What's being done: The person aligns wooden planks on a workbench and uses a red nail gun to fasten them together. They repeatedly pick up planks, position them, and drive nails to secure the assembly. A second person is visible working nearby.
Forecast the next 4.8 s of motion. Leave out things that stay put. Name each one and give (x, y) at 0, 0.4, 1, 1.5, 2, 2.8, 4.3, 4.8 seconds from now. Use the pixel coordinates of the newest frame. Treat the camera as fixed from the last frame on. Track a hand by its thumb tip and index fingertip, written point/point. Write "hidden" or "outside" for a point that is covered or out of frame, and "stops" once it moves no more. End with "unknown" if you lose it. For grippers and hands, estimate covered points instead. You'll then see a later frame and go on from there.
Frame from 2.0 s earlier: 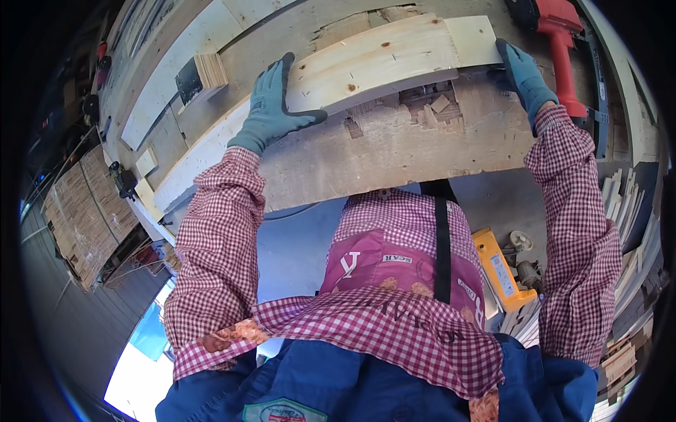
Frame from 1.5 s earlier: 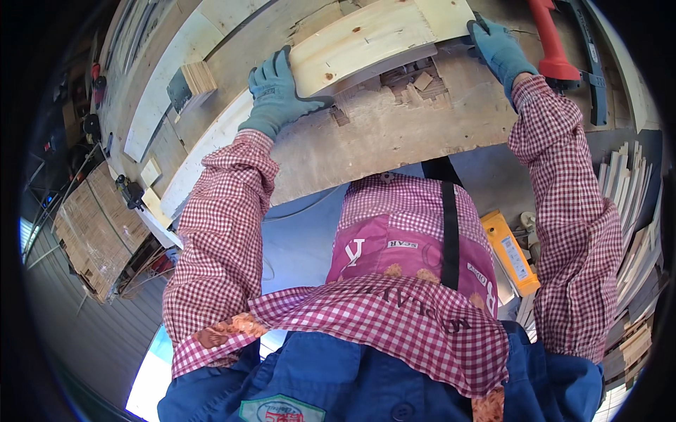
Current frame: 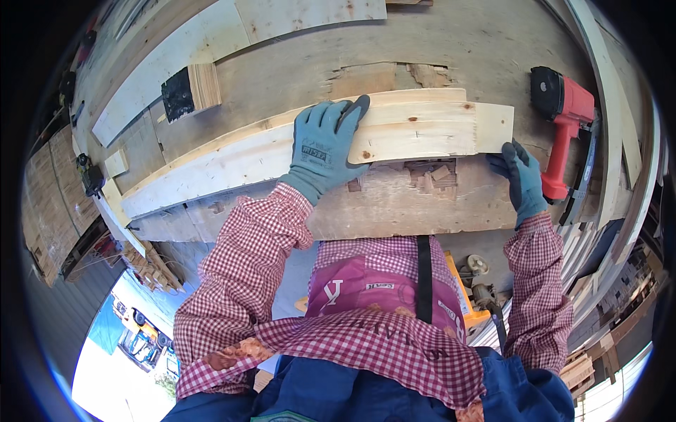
long layered wooden plank assembly: (294, 146) (290, 144) (286, 134) stops
red nail gun: (565, 121) (565, 121) (565, 121) (562, 113) (558, 218) (537, 210) (529, 213) (471, 261)
left hand: (367, 158)/(365, 100) (369, 159)/(366, 102) (362, 156)/(359, 97) (373, 156)/(374, 96) (374, 156)/(372, 96) (380, 152)/(380, 93) (296, 125)/(286, 103) (304, 126)/(292, 105)
right hand: (506, 142)/(499, 138) (505, 142)/(499, 136) (525, 141)/(548, 121) (549, 125)/(579, 121) (548, 265)/(535, 234) (521, 252)/(515, 235) (510, 251)/(496, 258) (453, 289)/(470, 265)

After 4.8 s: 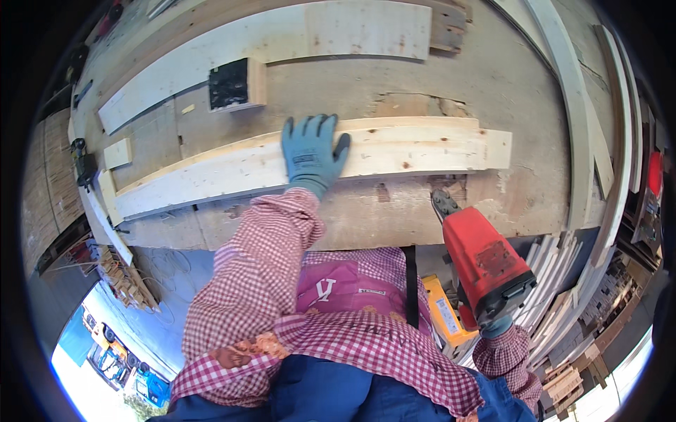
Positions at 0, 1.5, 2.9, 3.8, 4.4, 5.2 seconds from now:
red nail gun: (481, 262) (223, 252) (216, 261) (225, 258) (208, 257) (229, 255)
short pale plank: (109, 195) (109, 195) (141, 203) (119, 151) stops
short pale plank: hidden (135, 160) (135, 160) (129, 157) (157, 202) (149, 194)
left hand: (344, 138)/(335, 117) (126, 220)/(139, 218) (130, 202)/(129, 193) (125, 188)/(106, 182) (134, 230)/(121, 206) (155, 211)/(139, 178)
right hand: (466, 288)/(481, 264) (228, 263)/(233, 252) (220, 272)/(228, 259) (226, 280)/(244, 267) (212, 271)/(223, 261) (228, 277)/(246, 260)

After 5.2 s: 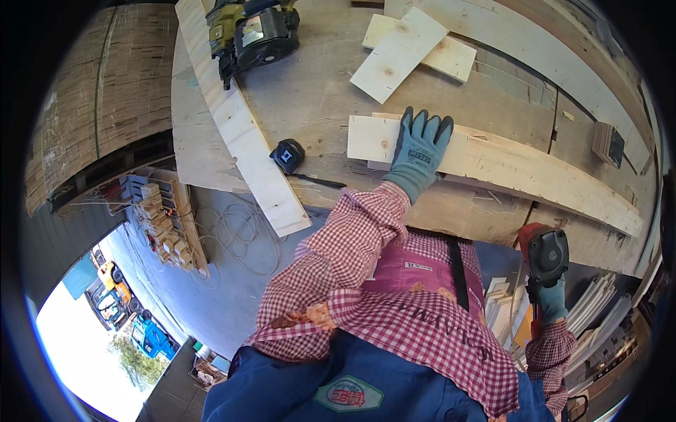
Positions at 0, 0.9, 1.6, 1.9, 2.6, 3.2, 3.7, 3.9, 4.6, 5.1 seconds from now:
red nail gun: (543, 258) (526, 263) (535, 251) (539, 249) (531, 252) (533, 250) (536, 253) (533, 252) (540, 270) (522, 228)
short pale plank: (399, 55) (383, 52) (322, 25) (388, 137) (400, 148) (400, 146) (407, 146) (403, 148) (399, 145) (402, 153)
short pale plank: (407, 145) (298, 99) stops
short pale plank: (425, 50) (425, 50) (403, 50) (415, 60) stops
left hand: (437, 177)/(447, 122) (429, 71)/(452, 43) (383, 45)/outside (413, 160)/(419, 98) (430, 173)/(452, 131) (433, 167)/(452, 128) (443, 175)/(457, 127) (440, 176)/(454, 125) (431, 162)/(450, 119) (436, 173)/(455, 126)
right hand: (530, 278)/(540, 264) (517, 285)/(529, 272) (529, 274)/(541, 266) (529, 269)/(537, 268) (525, 275)/(539, 267) (527, 273)/(538, 267) (528, 274)/(539, 266) (528, 276)/(540, 267) (524, 300)/(531, 273) (501, 260)/(495, 257)

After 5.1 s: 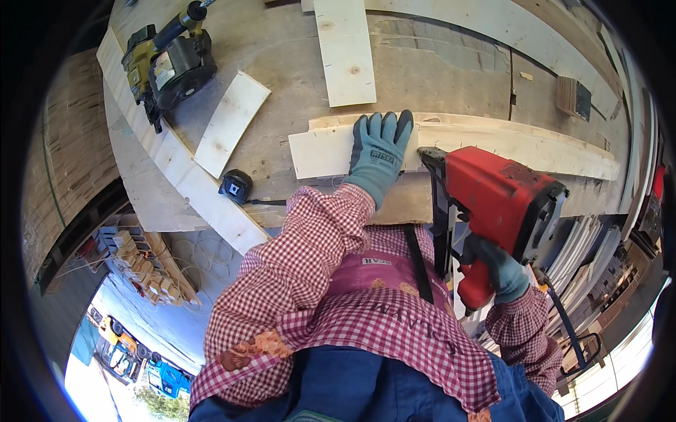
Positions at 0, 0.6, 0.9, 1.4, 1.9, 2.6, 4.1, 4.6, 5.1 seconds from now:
long layered wooden plank assembly: (502, 139) (502, 139) (502, 139) (502, 139) (502, 139) (502, 139) (493, 147) (522, 147) (565, 166)
red nail gun: (494, 209) (484, 208) (481, 217) (492, 214) (488, 230) (428, 197) (468, 274) (486, 319) (531, 314)
short pale plank: (353, 151) (349, 153) (350, 150) (353, 148) (351, 147) (341, 150) (364, 140) (351, 114) (453, 168)
left hand: (394, 164)/(405, 112) (392, 166)/(405, 114) (391, 161)/(406, 114) (394, 162)/(408, 112) (399, 179)/(401, 112) (327, 170)/(328, 121) (326, 164)/(322, 115) (319, 160)/(299, 104) (494, 197)/(515, 156)
right hand: (477, 246)/(470, 243) (466, 245)/(468, 233) (460, 255)/(463, 251) (478, 246)/(469, 259) (470, 266)/(475, 244) (419, 244)/(415, 223) (448, 289)/(455, 269) (460, 323)/(463, 320) (501, 315)/(499, 313)

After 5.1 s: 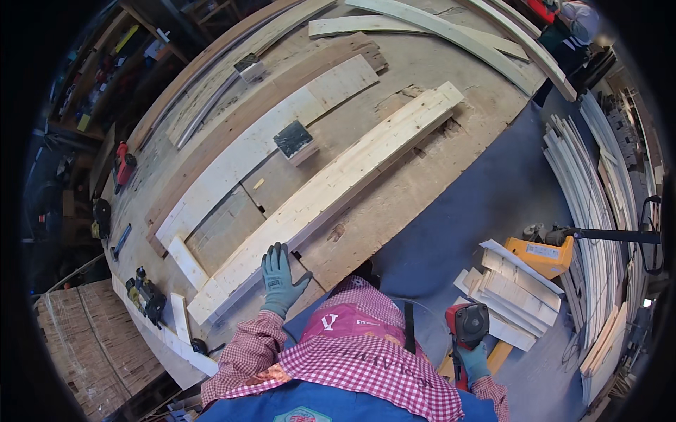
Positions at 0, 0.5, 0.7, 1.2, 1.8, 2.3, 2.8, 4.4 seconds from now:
long layered wooden plank assembly: (322, 198) (353, 178) (354, 173) (352, 150) (338, 170) (332, 171) (314, 205) (331, 186)
red nail gun: (466, 327) (495, 231) (511, 170) (508, 81) (482, 67) (428, 74) stops
short pale end plank: (448, 95) (453, 101) (452, 97) (428, 77) (426, 86) (434, 70) (421, 63) (459, 83)
short pale plank: (213, 295) (218, 298) (217, 300) (229, 301) (225, 296) (220, 291) (232, 313) (214, 283)
black-topped wooden block: (295, 142) (295, 142) (295, 142) (295, 142) (295, 142) (295, 142) (296, 144) (310, 148)
left hand: (309, 275)/(282, 243) (341, 213)/(317, 181) (345, 208)/(320, 178) (342, 195)/(315, 166) (342, 190)/(315, 168) (333, 203)/(296, 181) (338, 198)/(309, 180) (296, 184)/(286, 181)
right hand: (455, 346)/(458, 344) (494, 269)/(502, 262) (513, 208)/(512, 207) (513, 121)/(517, 119) (477, 115)/(491, 101) (416, 118)/(411, 97) (302, 143)/(291, 123) (404, 134)/(394, 107)

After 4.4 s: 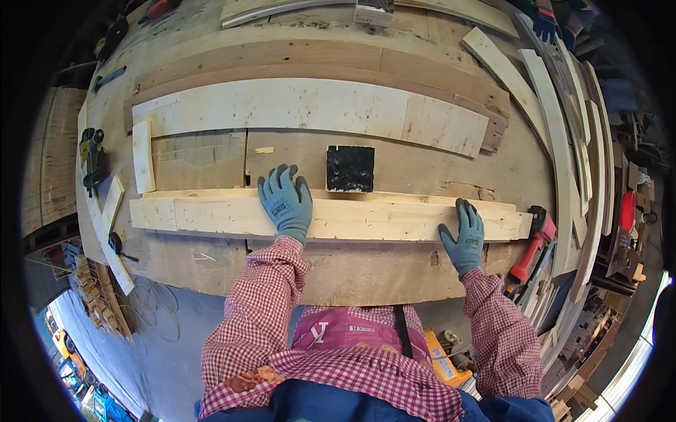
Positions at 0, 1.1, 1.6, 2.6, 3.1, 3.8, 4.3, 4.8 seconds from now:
long layered wooden plank assembly: (333, 216) (302, 215) stops
wide curved pale board: (317, 104) (279, 108) (337, 121) (322, 227) (324, 218) (319, 212) (316, 211) (329, 219)
left hand: (302, 181)/(294, 170) (314, 183)/(305, 172) (294, 176)/(288, 163) (260, 247)/(261, 239) (267, 239)/(264, 234) (268, 229)/(264, 226) (266, 226)/(264, 225) (250, 245)/(253, 239)
right hand: (442, 228)/(460, 199) (425, 131)/(433, 112) (561, 195)/(562, 184) (478, 242)/(481, 232) (447, 202)/(450, 194) (442, 199)/(443, 188) (437, 197)/(442, 189) (453, 197)/(459, 189)

